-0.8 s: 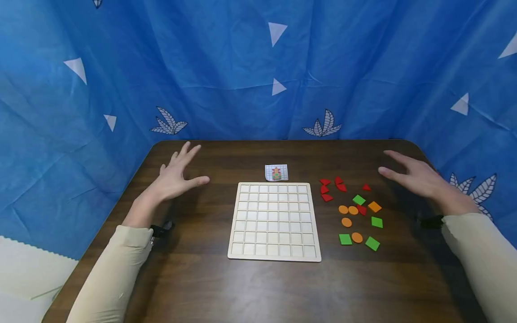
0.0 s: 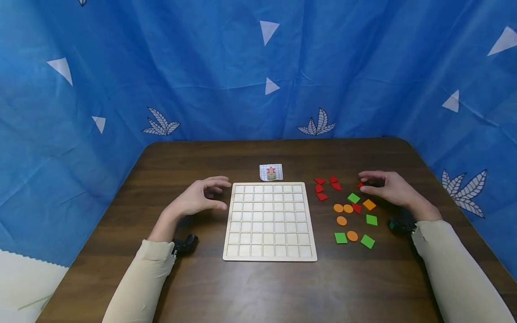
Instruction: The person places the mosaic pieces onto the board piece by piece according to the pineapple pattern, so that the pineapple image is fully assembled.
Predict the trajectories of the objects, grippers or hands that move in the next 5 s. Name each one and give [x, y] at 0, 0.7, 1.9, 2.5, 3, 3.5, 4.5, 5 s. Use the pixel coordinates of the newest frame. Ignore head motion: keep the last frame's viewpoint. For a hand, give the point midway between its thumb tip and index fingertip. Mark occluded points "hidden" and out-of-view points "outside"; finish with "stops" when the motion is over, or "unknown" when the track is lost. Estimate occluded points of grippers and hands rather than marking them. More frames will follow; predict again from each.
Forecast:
red triangle mosaic piece: [360, 186] [360, 186] [359, 187] [359, 188] [359, 187] [351, 181] [278, 186] [267, 194]
left hand: [227, 197] [230, 211] unknown
right hand: [361, 182] [361, 186] [362, 188] [362, 189] [362, 189] [353, 184] [278, 188] [267, 197]

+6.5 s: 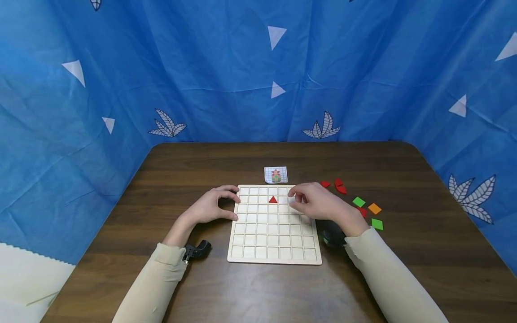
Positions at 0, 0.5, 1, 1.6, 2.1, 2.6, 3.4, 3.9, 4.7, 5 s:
red quarter-circle mosaic piece: [363, 212] [363, 212] [363, 212] [363, 212] [362, 212] [362, 211] [346, 197] [297, 190] [264, 204] [263, 206]
right hand: [289, 203] [332, 204] [366, 213] [364, 218] [364, 219] [365, 218] [350, 203] [301, 196] [266, 208] [265, 209]

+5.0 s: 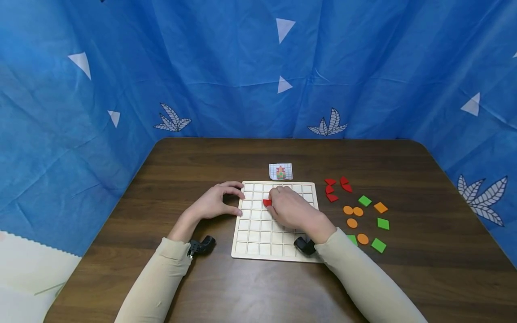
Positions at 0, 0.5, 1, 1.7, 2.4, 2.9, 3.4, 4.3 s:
right hand: [270, 206] [271, 207] [270, 208] [289, 211] [369, 205] [386, 204] [383, 209] [385, 213]

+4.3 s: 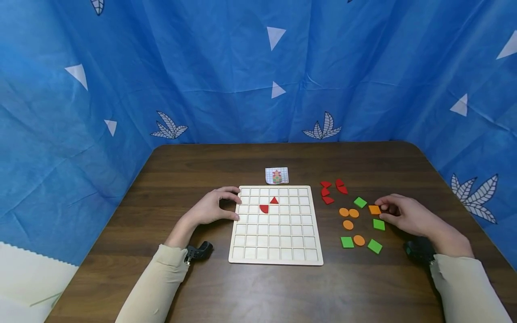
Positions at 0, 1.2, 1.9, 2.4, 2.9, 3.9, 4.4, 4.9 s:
orange square mosaic piece: [375, 210] [358, 198] [302, 198] [280, 204] [274, 208] stops
right hand: [380, 213] [364, 204] [306, 203] [284, 209] [279, 211] [275, 208] [298, 200] [335, 184]

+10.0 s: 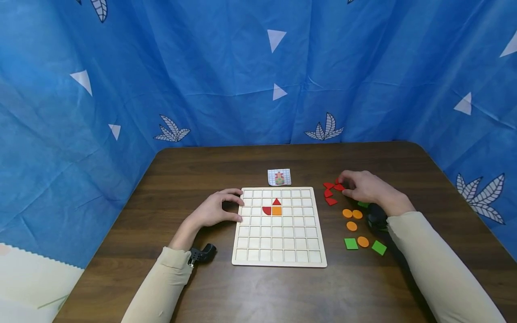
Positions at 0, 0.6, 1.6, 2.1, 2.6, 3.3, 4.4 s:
red quarter-circle mosaic piece: [339, 188] [341, 189] [342, 191] [348, 195] [347, 195] [344, 194] [342, 193]

